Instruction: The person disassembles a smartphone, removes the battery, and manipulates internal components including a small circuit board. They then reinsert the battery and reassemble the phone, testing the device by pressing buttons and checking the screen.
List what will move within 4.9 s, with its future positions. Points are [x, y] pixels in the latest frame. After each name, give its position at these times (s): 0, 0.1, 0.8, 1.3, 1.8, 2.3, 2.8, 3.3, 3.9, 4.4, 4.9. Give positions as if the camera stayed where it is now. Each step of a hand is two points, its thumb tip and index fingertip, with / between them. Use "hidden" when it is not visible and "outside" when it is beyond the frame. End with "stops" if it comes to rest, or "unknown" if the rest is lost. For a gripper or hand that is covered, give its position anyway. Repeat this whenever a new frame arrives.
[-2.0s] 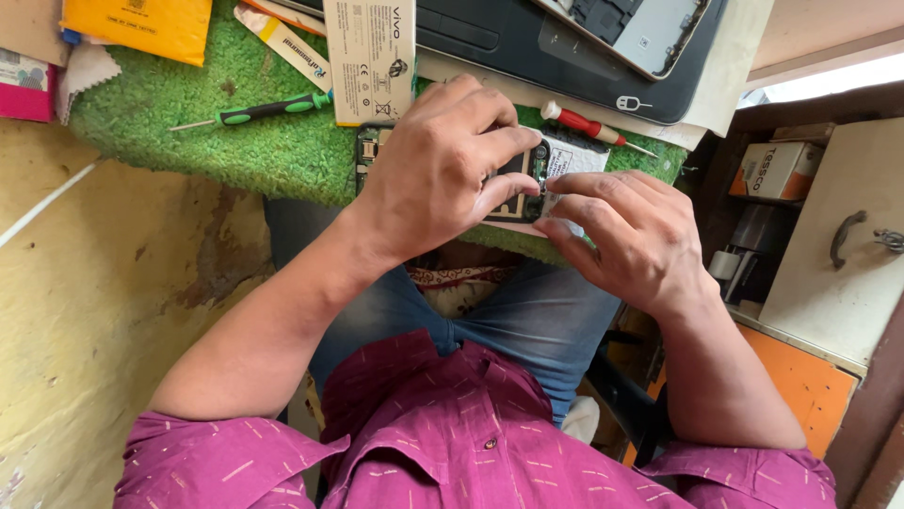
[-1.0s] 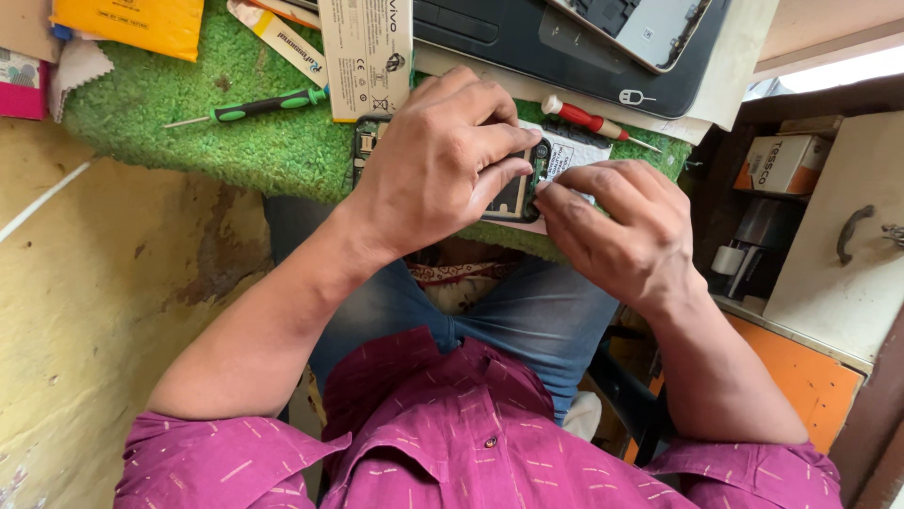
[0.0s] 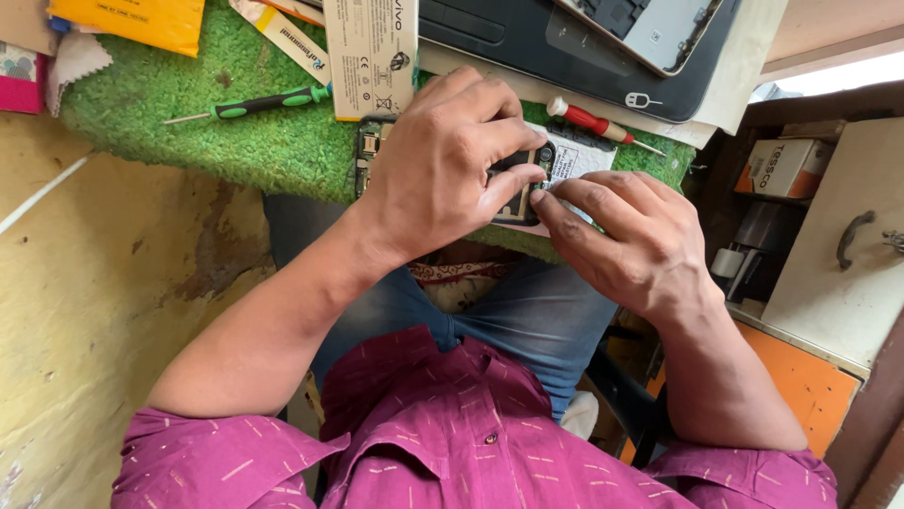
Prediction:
opened black smartphone: [455, 173] [455, 173] [455, 173] [455, 173] [455, 178] [462, 178] [478, 193] [484, 205] [512, 178] stops
left hand: [535, 176]/[532, 144] [536, 177]/[530, 145] [539, 171]/[522, 144] [538, 169]/[522, 141] [513, 223]/[526, 130] [487, 242]/[534, 145] [490, 256]/[554, 169] [479, 284]/[563, 185] [528, 274]/[546, 237] [513, 268]/[522, 239] [514, 275]/[524, 239]
right hand: [557, 220]/[537, 198] [558, 221]/[537, 198] [548, 216]/[540, 198] [549, 219]/[542, 201] [563, 211]/[554, 197] [590, 189]/[580, 165] [572, 194]/[585, 179] [584, 202]/[576, 195] [573, 226]/[599, 211] [564, 232]/[587, 217] [563, 238]/[587, 224]

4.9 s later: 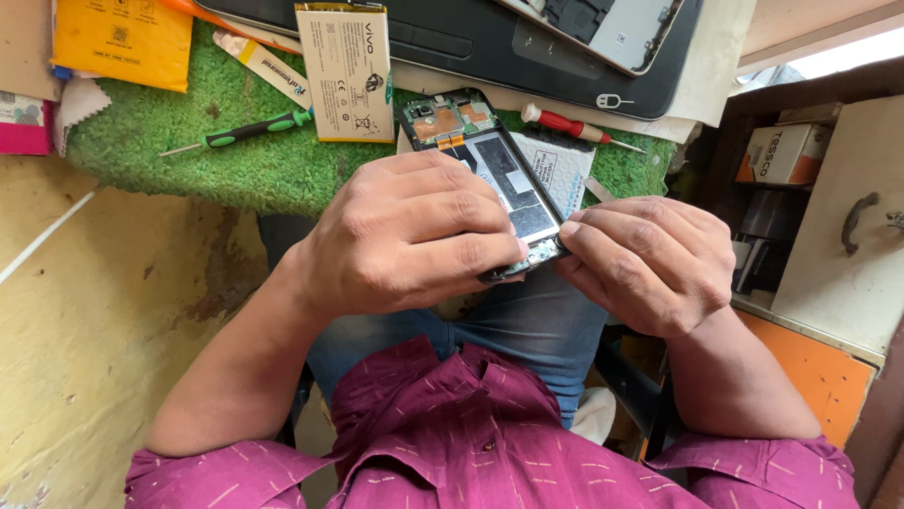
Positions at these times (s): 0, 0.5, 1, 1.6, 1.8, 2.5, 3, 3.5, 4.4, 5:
opened black smartphone: [487, 182] [486, 183] [484, 179] [485, 179] [485, 181] [481, 179] [479, 178] [511, 197] [525, 170] [524, 222]
left hand: [502, 279]/[507, 244] [503, 281]/[508, 244] [501, 281]/[507, 245] [504, 284]/[510, 243] [506, 283]/[511, 244] [495, 285]/[502, 251] [502, 284]/[503, 250] [514, 315]/[545, 193] [557, 230]/[502, 116] [541, 204]/[516, 187]
right hand: [552, 240]/[572, 225] [546, 247]/[565, 214] [532, 255]/[543, 229] [542, 252]/[542, 238] [545, 248]/[542, 238] [529, 258]/[535, 243] [532, 247]/[531, 244] [580, 239]/[569, 241] [589, 171]/[624, 136] [566, 208]/[578, 196]

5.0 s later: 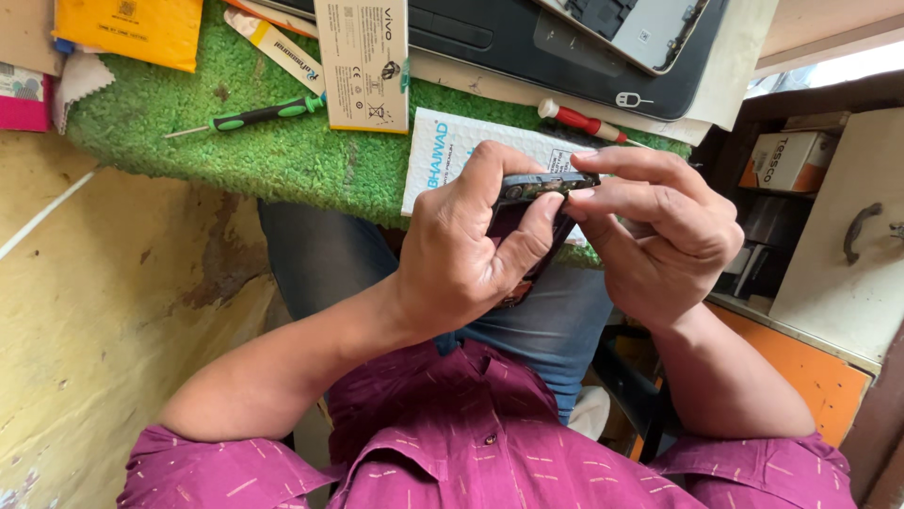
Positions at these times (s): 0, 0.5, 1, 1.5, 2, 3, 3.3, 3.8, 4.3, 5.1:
opened black smartphone: [533, 219] [535, 219] [540, 226] [545, 250] [547, 256] [542, 265] [541, 269] [541, 273] [541, 273] [543, 265]
left hand: [552, 202]/[528, 184] [563, 214]/[529, 194] [569, 225]/[535, 201] [572, 246]/[539, 227] [568, 255]/[539, 232] [566, 261]/[540, 240] [567, 268]/[540, 245] [569, 268]/[544, 247] [568, 270]/[547, 246] [568, 267]/[540, 243]
right hand: [575, 207]/[588, 195] [581, 207]/[587, 202] [584, 214]/[586, 219] [597, 233]/[595, 240] [587, 245]/[597, 251] [578, 257]/[592, 260] [575, 266]/[591, 266] [576, 269]/[592, 271] [576, 270]/[590, 272] [593, 275]/[628, 242]

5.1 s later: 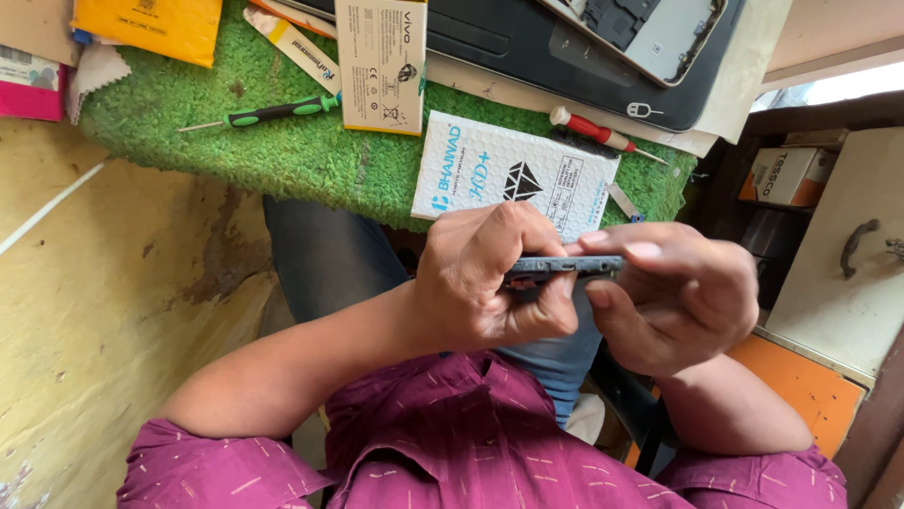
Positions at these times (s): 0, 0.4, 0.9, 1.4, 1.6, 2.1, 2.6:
right hand: [597, 281]/[633, 249] [591, 275]/[612, 261] [590, 271]/[610, 254] [585, 269]/[610, 247] stops

